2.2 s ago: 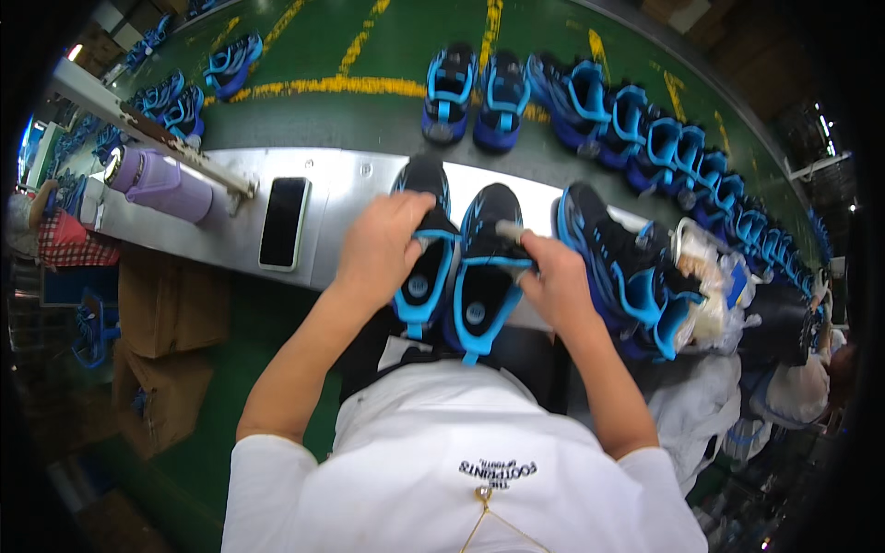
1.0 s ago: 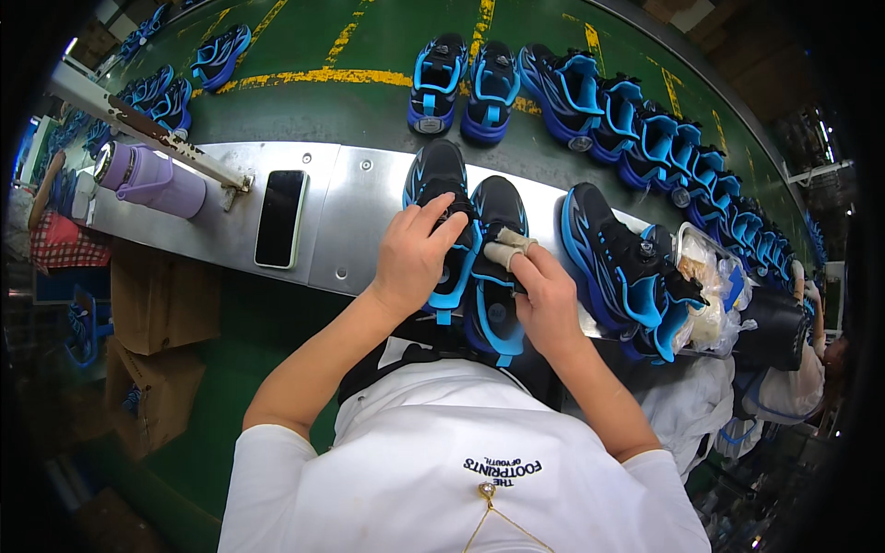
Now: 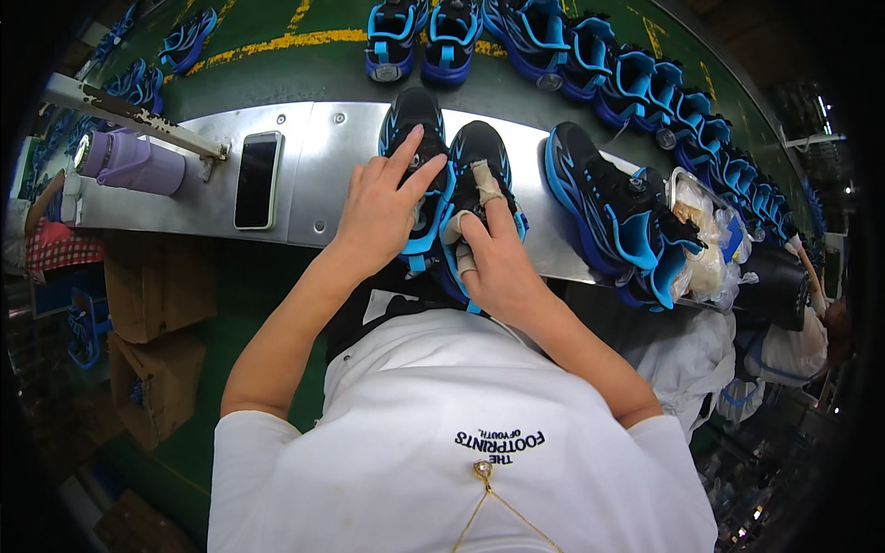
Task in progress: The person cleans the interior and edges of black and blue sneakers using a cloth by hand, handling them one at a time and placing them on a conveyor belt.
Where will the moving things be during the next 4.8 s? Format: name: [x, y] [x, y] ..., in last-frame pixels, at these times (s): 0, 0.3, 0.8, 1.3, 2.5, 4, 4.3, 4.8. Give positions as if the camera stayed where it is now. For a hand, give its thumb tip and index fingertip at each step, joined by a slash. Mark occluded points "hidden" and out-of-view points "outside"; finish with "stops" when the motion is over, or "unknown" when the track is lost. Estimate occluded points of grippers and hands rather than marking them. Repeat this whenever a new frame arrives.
left hand: [402, 198]/[440, 157] [403, 164]/[423, 138] [417, 176]/[433, 157] [427, 174]/[442, 143] [490, 243]/[505, 235] [488, 261]/[498, 263] [483, 251]/[496, 242] [480, 254]/[494, 241]
right hand: [463, 256]/[453, 232] [493, 205]/[483, 190] [484, 230]/[474, 201] [495, 218]/[468, 183] [495, 218]/[478, 179] [487, 240]/[466, 183] [492, 232]/[475, 189] [487, 230]/[473, 190]

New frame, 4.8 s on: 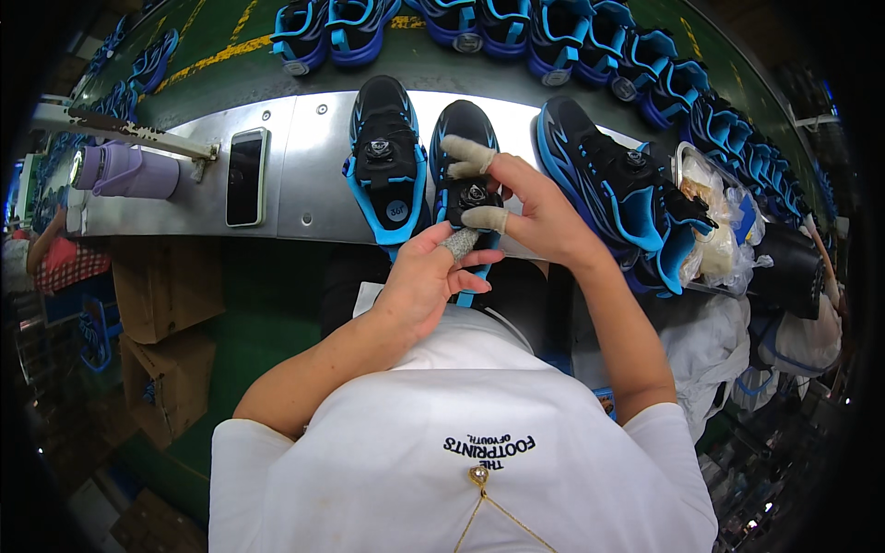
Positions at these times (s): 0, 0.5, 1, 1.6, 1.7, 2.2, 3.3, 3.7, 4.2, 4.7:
black and blue sneaker: [384, 163] [384, 163] [387, 168] [393, 163] [390, 166] [392, 166] [393, 163] [366, 140] [369, 142] [304, 21]
black and blue sneaker: [466, 191] [460, 184] [459, 199] [462, 196] [461, 197] [460, 197] [462, 193] [438, 165] [440, 177] outside
black and blue sneaker: [451, 19] [451, 19] [451, 19] [451, 19] [451, 19] [451, 19] [451, 19] [451, 19] [325, 7] outside
black and blue sneaker: [506, 24] [506, 24] [506, 24] [506, 24] [506, 24] [506, 24] [506, 24] [506, 24] [374, 7] outside
left hand: [465, 239]/[482, 225] [472, 240]/[489, 233] [383, 173]/[399, 132] [386, 168]/[394, 124] [390, 172]/[399, 129] [391, 179]/[401, 142] [414, 294]/[436, 247] [404, 255]/[416, 223] [403, 253]/[418, 230] [322, 28]/[338, 1]
right hand: [470, 213]/[452, 171] [462, 214]/[457, 174] [481, 153]/[469, 128] [460, 135]/[446, 120] [455, 135]/[440, 121] [455, 139]/[441, 127] [480, 114]/[472, 103] [442, 22]/[450, 10] [321, 40]/[344, 28] outside

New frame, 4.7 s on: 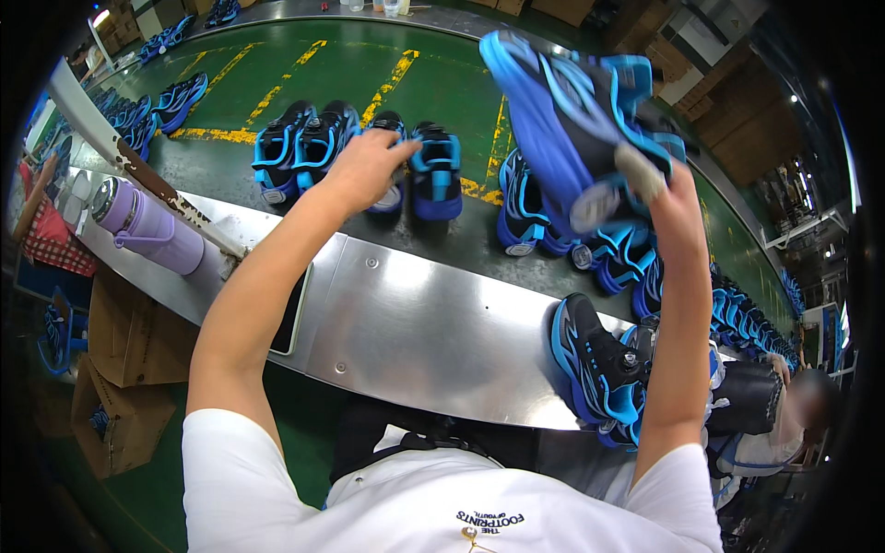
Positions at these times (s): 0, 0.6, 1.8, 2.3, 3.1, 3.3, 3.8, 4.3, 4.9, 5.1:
black and blue sneaker: [386, 166] [394, 183] stops
black and blue sneaker: [567, 131] [447, 353] [446, 358] [448, 348] [461, 356] [460, 355] [470, 364] [476, 364] stops
black and blue sneaker: [647, 149] [514, 360] [510, 373] [516, 371] [519, 376] [520, 374] [530, 383] [536, 382] [540, 382] [543, 384]
left hand: [397, 179]/[419, 156] [435, 373]/[419, 326] [451, 378]/[468, 370] [474, 404]/[472, 357] [470, 367]/[483, 347] [471, 362]/[481, 333] [484, 371]/[494, 343] [475, 374]/[498, 340] [475, 369]/[494, 336] [513, 421]/[523, 404]
right hand: [622, 169]/[612, 163] [497, 456]/[493, 410] [520, 382]/[506, 369] [511, 401]/[515, 361] [521, 393]/[511, 378] [523, 392]/[514, 370] [528, 398]/[524, 369] [536, 398]/[531, 360] [539, 392]/[538, 353] [537, 401]/[534, 361]

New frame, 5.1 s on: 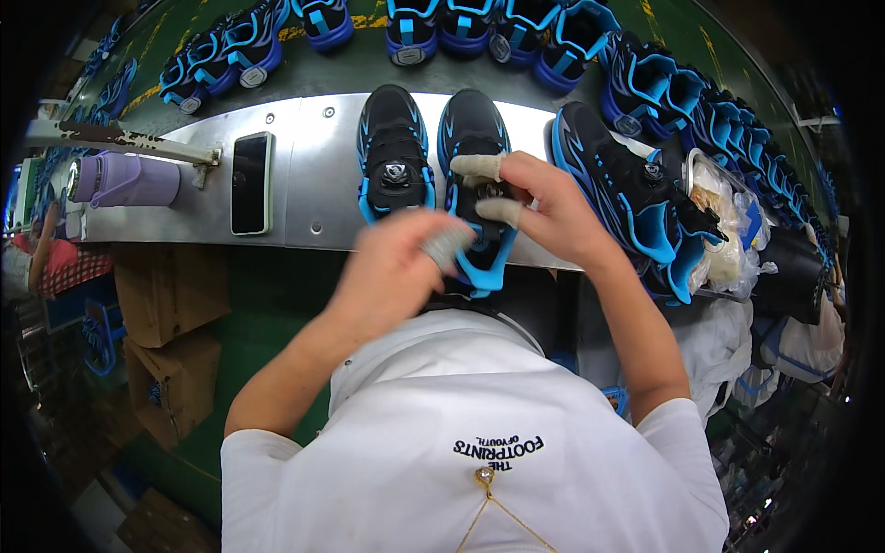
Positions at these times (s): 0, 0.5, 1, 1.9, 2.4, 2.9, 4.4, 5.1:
black and blue sneaker: [394, 173] [394, 173] [394, 173] [396, 184] [398, 181] [393, 182] [325, 54] [297, 8]
black and blue sneaker: [476, 188] [481, 183] [485, 184] [482, 191] [479, 188] [471, 190] [391, 92] [355, 6]
black and blue sneaker: [412, 25] [412, 25] [412, 25] [412, 25] [412, 25] [412, 25] outside [425, 150]
black and blue sneaker: [467, 21] [467, 21] [467, 21] [467, 21] [467, 21] [467, 21] outside [510, 124]
left hand: [451, 245]/[467, 224] [484, 235]/[501, 224] [484, 234]/[501, 224] [404, 192]/[409, 150] [415, 193]/[416, 149] [381, 204]/[370, 161] [363, 168]/[364, 133] [422, 211]/[385, 162]
right hand: [481, 216]/[463, 163] [492, 215]/[472, 170] [492, 209]/[475, 157] [510, 163]/[498, 132] [487, 158]/[469, 136] [408, 198]/[382, 166] outside [473, 234]/[468, 203]

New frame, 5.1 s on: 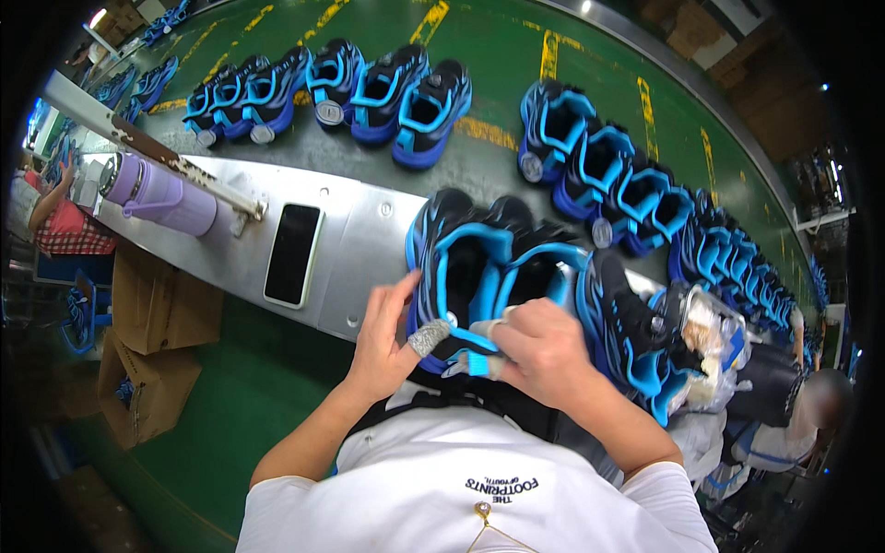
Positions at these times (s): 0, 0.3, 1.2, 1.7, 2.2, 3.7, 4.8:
black and blue sneaker: [454, 276] [435, 300] [442, 330] [448, 330] [454, 305] [477, 333] [500, 337]
black and blue sneaker: [532, 274] [506, 314] [512, 342] [512, 339] [522, 330] [538, 357] [554, 355]
left hand: [440, 330]/[415, 276] [429, 328]/[405, 275] [431, 362]/[455, 350] [439, 363]/[466, 348] [462, 337]/[481, 317] [489, 340]/[499, 315] [534, 406]/[544, 396]
right hand: [481, 358]/[483, 334] [509, 379]/[511, 342] [523, 389]/[505, 358] [513, 384]/[507, 374] [479, 392]/[510, 331] [533, 375]/[531, 355] [547, 372]/[549, 333]

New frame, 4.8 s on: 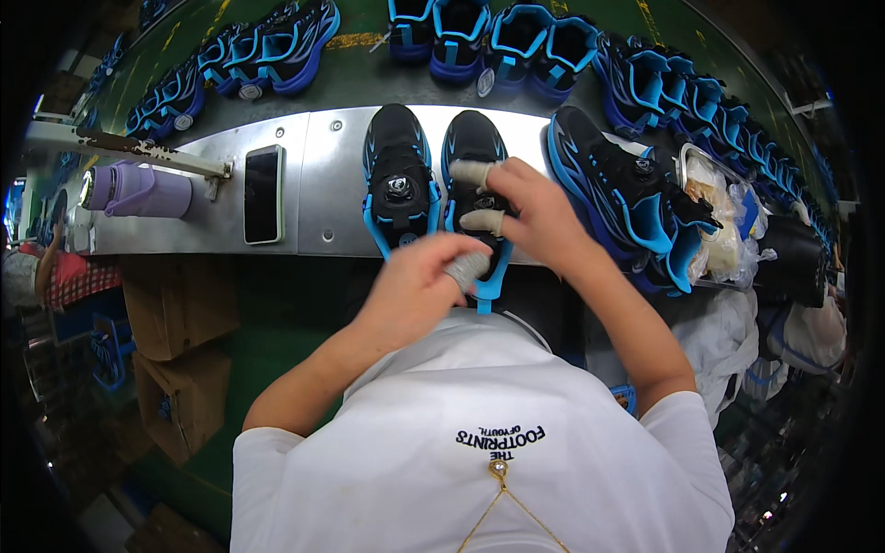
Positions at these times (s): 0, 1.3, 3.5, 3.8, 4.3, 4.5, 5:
left hand: [463, 258]/[477, 247] [489, 244]/[503, 230] [401, 202]/[411, 163] [406, 207]/[410, 166] [411, 221]/[416, 174] [402, 221]/[373, 177] [411, 289]/[422, 265]
right hand: [478, 223]/[463, 179] [486, 223]/[463, 176] [434, 141]/[426, 121] [429, 147]/[422, 128] [432, 146]/[424, 131] [409, 194]/[382, 163] [387, 218]/[366, 187]

